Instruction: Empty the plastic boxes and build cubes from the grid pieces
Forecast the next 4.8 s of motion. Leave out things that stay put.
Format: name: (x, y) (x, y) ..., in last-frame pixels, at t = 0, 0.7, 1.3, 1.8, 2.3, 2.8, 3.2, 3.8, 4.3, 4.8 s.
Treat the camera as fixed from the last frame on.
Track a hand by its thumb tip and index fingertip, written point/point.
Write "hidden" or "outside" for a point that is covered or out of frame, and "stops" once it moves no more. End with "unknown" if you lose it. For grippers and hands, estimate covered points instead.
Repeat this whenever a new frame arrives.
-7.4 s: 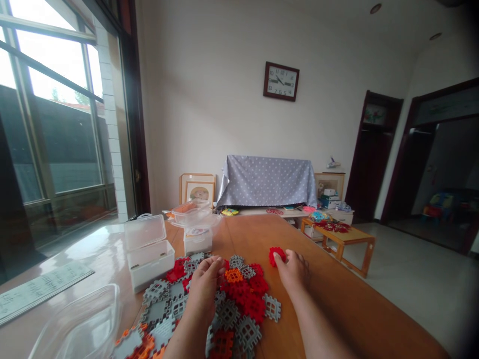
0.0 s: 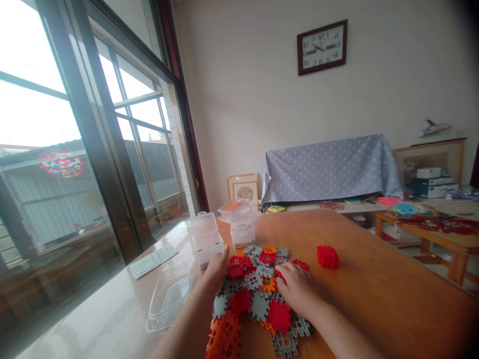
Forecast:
small solid gray toothed piece: hidden hidden hidden hidden hidden hidden hidden (225, 259) (239, 260) (246, 264)
right hand: (280, 278)/(274, 270) (280, 278)/(275, 269) (280, 279)/(275, 269) (279, 279)/(274, 270) (277, 275)/(274, 267) (267, 273)/(267, 260) (296, 259)/(299, 262) (288, 270)/(289, 275) (284, 267)/(283, 267) (306, 271)/(317, 283)

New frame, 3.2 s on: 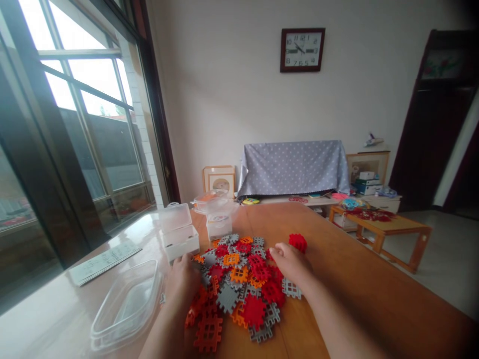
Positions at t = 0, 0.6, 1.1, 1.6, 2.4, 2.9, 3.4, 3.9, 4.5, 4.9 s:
small solid gray toothed piece: hidden (200, 253) (216, 253) (224, 257) (232, 260) (247, 268) (276, 258) hidden hidden hidden
pile of red, gray and orange grid pieces: (236, 287) (232, 288) (233, 287) (233, 287) (227, 296) (227, 296) (227, 296) (225, 302) stops
left hand: (191, 269)/(193, 259) (198, 253)/(195, 246) (214, 256)/(211, 253) (222, 262)/(218, 259) (227, 267)/(227, 261) (238, 276)/(245, 268) (226, 261)/(228, 254) (210, 257)/(211, 255) (217, 254)/(221, 254) (218, 257)/(220, 254)
right hand: (272, 249)/(274, 251) (265, 260)/(265, 263) (262, 257)/(260, 257) (281, 259)/(290, 269) (265, 253)/(262, 252) (253, 272)/(248, 258) (279, 254)/(276, 249) (263, 268)/(261, 254) (238, 287)/(237, 257) (251, 260)/(247, 257)

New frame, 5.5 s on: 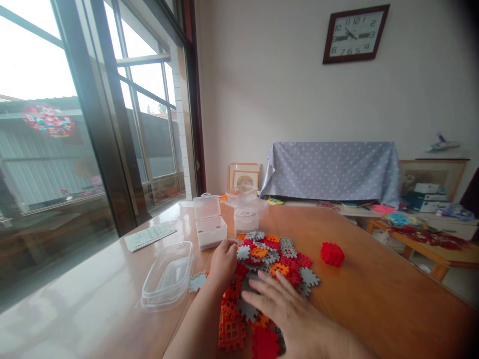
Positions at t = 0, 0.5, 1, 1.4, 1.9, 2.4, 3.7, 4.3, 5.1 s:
left hand: (235, 245)/(239, 247) (239, 253)/(242, 253) (244, 253)/(246, 256) (248, 257)/(252, 254) (250, 258)/(253, 251) (248, 264)/(253, 260) (265, 259)/(261, 258) (271, 260)/(265, 255) (263, 252)/(257, 248)
right hand: outside/(246, 292) (265, 308)/(255, 269) (272, 271)/(268, 268) (282, 264)/(279, 264) (278, 269)/(274, 262) (272, 285)/(268, 259) (282, 262)/(282, 255) (282, 262)/(282, 256) unknown

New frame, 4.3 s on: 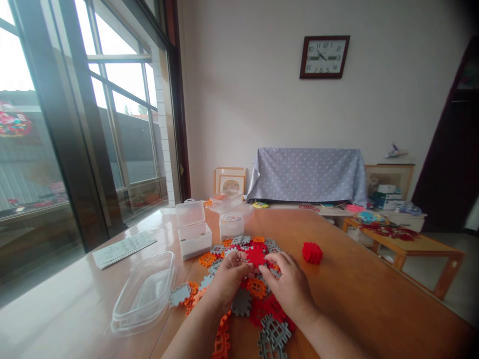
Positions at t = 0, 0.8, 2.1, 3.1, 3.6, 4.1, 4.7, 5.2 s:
small solid red toothed piece: (256, 257) hidden (310, 245) hidden hidden hidden hidden hidden
small solid red toothed piece: hidden hidden hidden hidden (244, 295) (246, 263) (251, 263) (311, 232)
pile of red, gray and orange grid pieces: (243, 293) (243, 293) (243, 293) (244, 292) (244, 292) (248, 281) stops
left hand: (255, 265)/(249, 261) (247, 257)/(242, 253) (240, 255)/(236, 254) (232, 280)/(239, 278) (244, 311)/(247, 292) (246, 266)/(245, 271) (250, 259)/(248, 260) (242, 250)/(240, 250)

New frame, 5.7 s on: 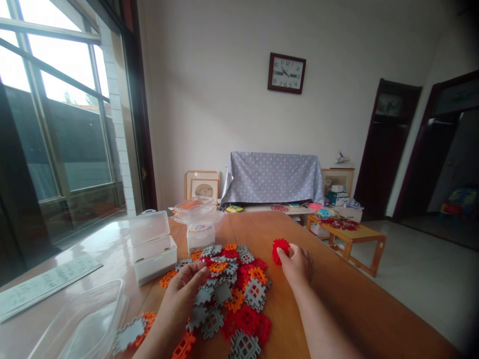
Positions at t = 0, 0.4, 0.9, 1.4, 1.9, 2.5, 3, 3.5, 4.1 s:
pile of red, gray and orange grid pieces: (217, 299) (217, 299) (217, 299) (217, 299) (210, 310) (209, 310) (201, 318) (193, 321) (187, 322)
left hand: (210, 267)/(209, 268) (211, 268)/(210, 268) (210, 268)/(210, 269) (204, 266)/(204, 267) (212, 292)/(199, 270) (209, 302)/(215, 291) (180, 286)/(183, 280) (182, 288)/(189, 279) (181, 294)/(187, 287)
right hand: (282, 249)/(290, 245) (278, 251)/(291, 245) (280, 251)/(288, 246) (280, 245)/(287, 241) (236, 284)/(238, 262) (241, 275)/(238, 273) (235, 273)/(235, 281) (212, 298)/(210, 262) (211, 281)/(198, 264)

